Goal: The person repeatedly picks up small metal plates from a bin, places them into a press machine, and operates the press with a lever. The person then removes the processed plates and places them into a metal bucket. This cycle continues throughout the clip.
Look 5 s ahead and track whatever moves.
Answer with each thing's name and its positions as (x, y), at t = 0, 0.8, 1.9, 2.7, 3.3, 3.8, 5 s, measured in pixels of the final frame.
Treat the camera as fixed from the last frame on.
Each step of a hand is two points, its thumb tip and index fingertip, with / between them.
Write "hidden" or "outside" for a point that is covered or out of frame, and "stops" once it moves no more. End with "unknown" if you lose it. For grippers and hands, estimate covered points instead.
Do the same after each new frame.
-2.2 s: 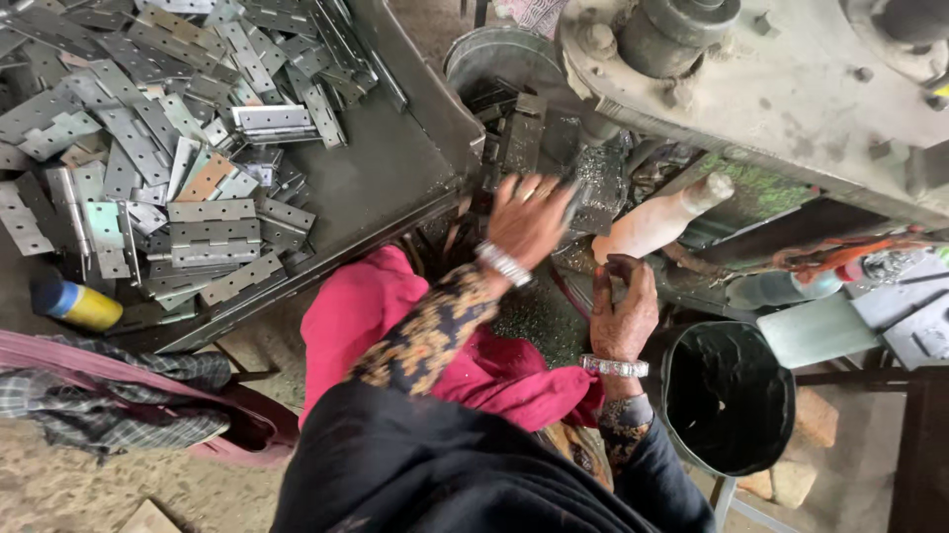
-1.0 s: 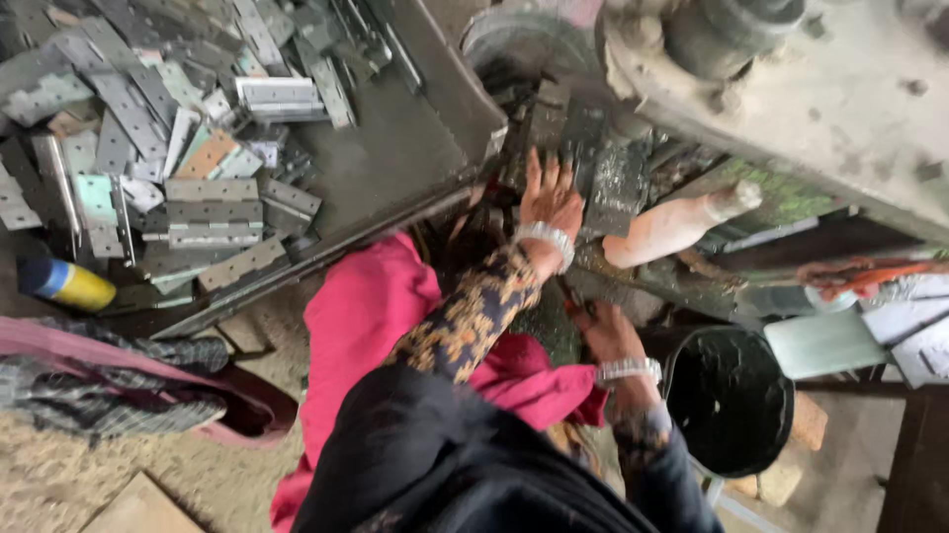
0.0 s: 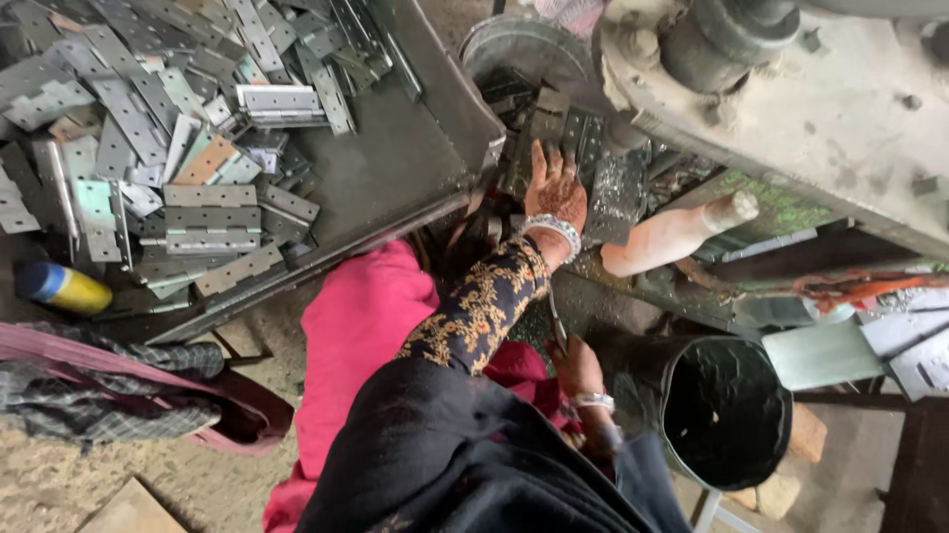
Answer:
press lever handle: (558, 326) (594, 312) (594, 266) (574, 315) (560, 330) (560, 329) (568, 317)
stack of shiny steel hinges: (279, 105) (346, 131) (557, 208) hidden hidden hidden hidden
left hand: (568, 193)/(565, 181) (355, 128)/(351, 128) (572, 253)/(570, 234) (566, 212)/(561, 202) (567, 200)/(570, 180) (569, 186)/(569, 166) (572, 216)/(562, 208)
right hand: (556, 325)/(564, 328) (620, 289)/(639, 283) (606, 276)/(616, 258) (568, 337)/(578, 339) (564, 337)/(570, 343) (553, 337)/(560, 349) (563, 322)/(578, 317)

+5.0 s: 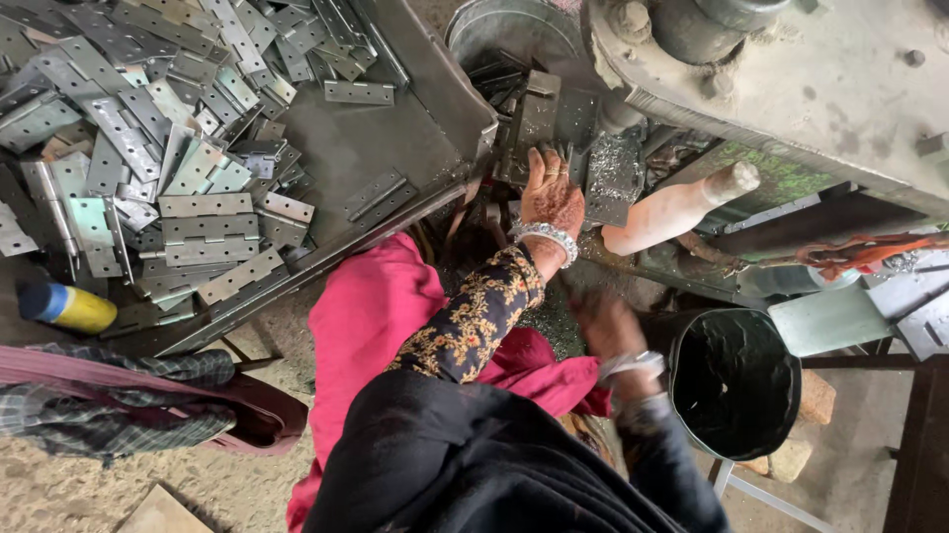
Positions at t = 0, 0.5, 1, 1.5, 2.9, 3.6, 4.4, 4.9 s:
press lever handle: (572, 299) (564, 312) (565, 308) (567, 307) (581, 284) (569, 310) (561, 310) (569, 280)
dark steel hinge plate: (381, 200) (381, 200) (381, 200) (381, 200) (545, 162) (552, 151) (557, 130) hidden
left hand: (570, 197)/(559, 190) (566, 190)/(563, 177) (564, 180)/(560, 159) (563, 173)/(556, 164) (562, 205)/(555, 201) (569, 188)/(564, 163) (567, 166)/(563, 143) (560, 205)/(561, 180)
right hand: (568, 304)/(582, 299) (562, 310)/(572, 318) (564, 311)/(580, 324) (554, 321)/(572, 329) (576, 297)/(601, 272) (565, 315)/(582, 323) (551, 322)/(571, 330) (584, 270)/(603, 262)

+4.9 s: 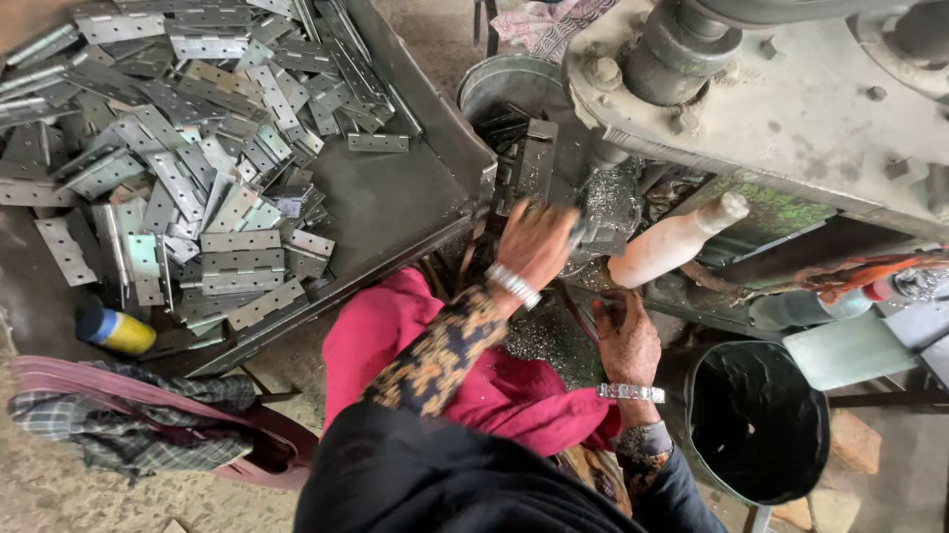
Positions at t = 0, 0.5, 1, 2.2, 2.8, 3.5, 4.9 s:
press lever handle: (578, 314) (578, 323) (578, 343) (578, 344) (593, 347) (573, 276) (585, 305)
grey perforated hinge plate: (378, 142) (378, 142) (378, 142) (378, 142) (378, 142) (404, 200) hidden
left hand: (568, 242)/(568, 218) (565, 248)/(553, 225) (568, 238)/(556, 228) (573, 215)/(566, 195) (523, 244)/(524, 224) (412, 214)/(410, 212) (568, 253)/(550, 240)
right hand: (593, 304)/(612, 296) (573, 337)/(595, 323) (570, 363)/(585, 362) (568, 354)/(589, 364) (611, 339)/(617, 324) (586, 295)/(596, 282) (588, 319)/(606, 304)

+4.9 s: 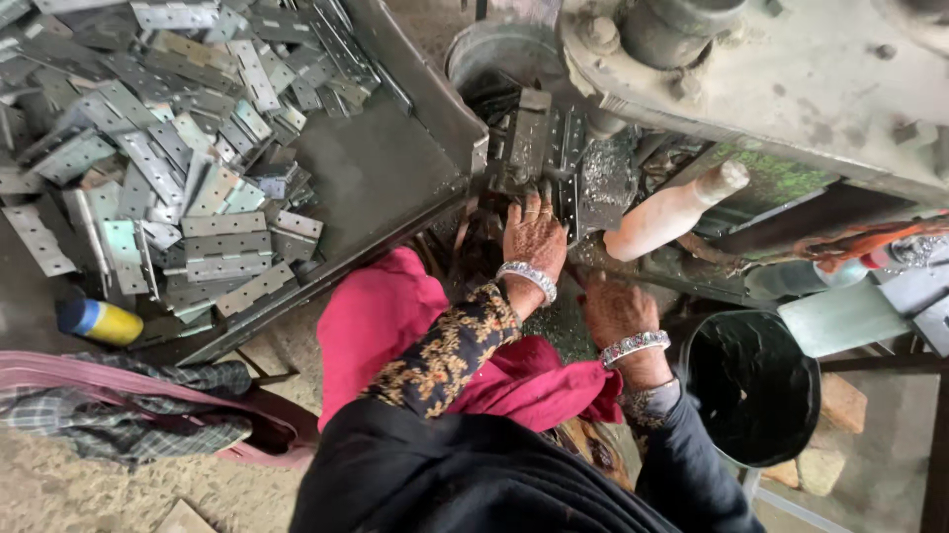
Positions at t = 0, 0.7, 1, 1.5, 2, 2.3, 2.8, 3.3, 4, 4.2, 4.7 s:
press lever handle: (581, 278) (571, 278) (569, 279) (580, 291) (575, 311) (578, 303) (567, 317) (569, 315) (575, 295) stops
left hand: (564, 227)/(545, 214) (538, 228)/(557, 188) (527, 225)/(559, 188) (560, 216)/(549, 192) (552, 220)/(547, 199) (566, 199)/(551, 177) (562, 202)/(556, 175) (560, 191)/(554, 164) (552, 235)/(548, 209) (569, 212)/(571, 187) (565, 240)/(567, 206)
right hand: (584, 293)/(601, 277) (570, 301)/(591, 284) (567, 301)/(590, 267) (573, 300)/(592, 286) (575, 322)/(591, 326) (570, 314)/(593, 308) (561, 318)/(579, 324) (559, 319)/(579, 329) (590, 286)/(609, 270) (586, 294)/(597, 278) (576, 307)/(585, 295)

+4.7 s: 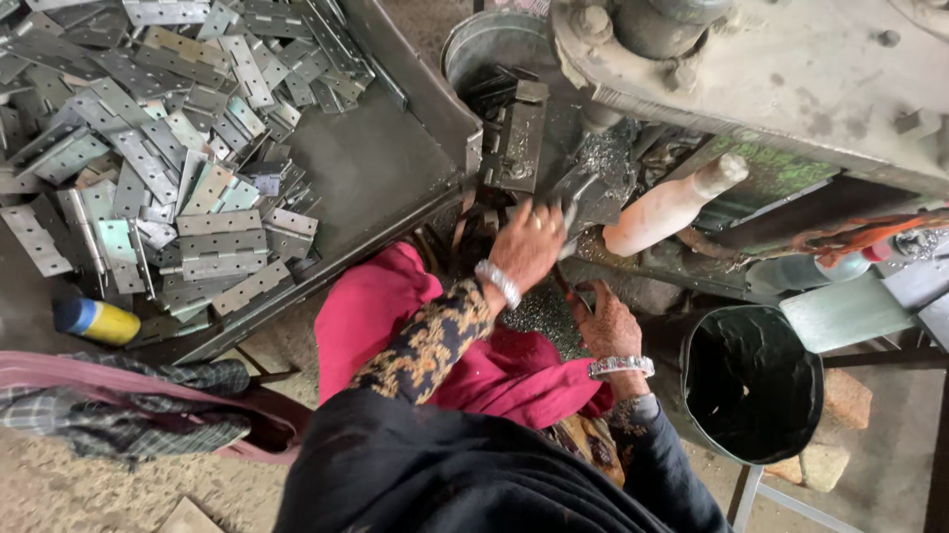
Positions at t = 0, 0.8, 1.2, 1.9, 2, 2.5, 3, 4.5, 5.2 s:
press lever handle: (572, 296) (576, 310) (569, 310) (576, 299) (568, 313) (572, 314) (585, 267) (569, 283) (577, 302)
bunch of brownish hinge plates: hidden hidden hidden hidden hidden hidden (288, 174) (398, 182) (398, 182)
left hand: (564, 236)/(566, 201) (556, 208)/(548, 205) (555, 208)/(547, 205) (566, 184)/(559, 188) (563, 183)/(556, 172) (567, 169)/(558, 155) (327, 165)/(297, 148) (525, 160)/(540, 153) (564, 199)/(553, 195)
right hand: (576, 302)/(585, 290) (572, 308)/(576, 311) (565, 306)/(574, 320) (570, 310)/(580, 318) (566, 315)/(581, 320) (561, 321)/(581, 326) (601, 278)/(621, 260) (568, 304)/(592, 280) (566, 315)/(582, 297)

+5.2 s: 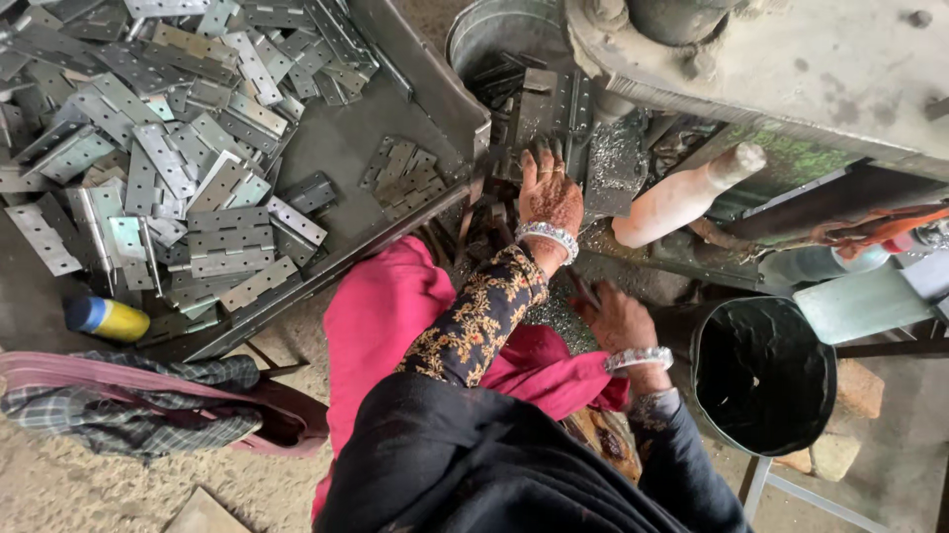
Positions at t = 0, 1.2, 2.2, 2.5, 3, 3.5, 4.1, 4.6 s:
press lever handle: (586, 293) (589, 292) (580, 301) (578, 305) (577, 308) (578, 274) (589, 285) (587, 290)
left hand: (573, 190)/(561, 185) (567, 190)/(558, 176) (573, 183)/(566, 180) (570, 170)/(565, 147) (576, 162)/(571, 137) (582, 193)/(577, 161) (569, 216)/(557, 216) (577, 193)/(558, 181)
right hand: (574, 307)/(590, 288) (575, 305)/(581, 310) (589, 303)/(589, 312) (579, 303)/(591, 310) (573, 313)/(586, 322) (579, 290)/(595, 286) (580, 297)/(593, 289) (583, 304)/(594, 301)

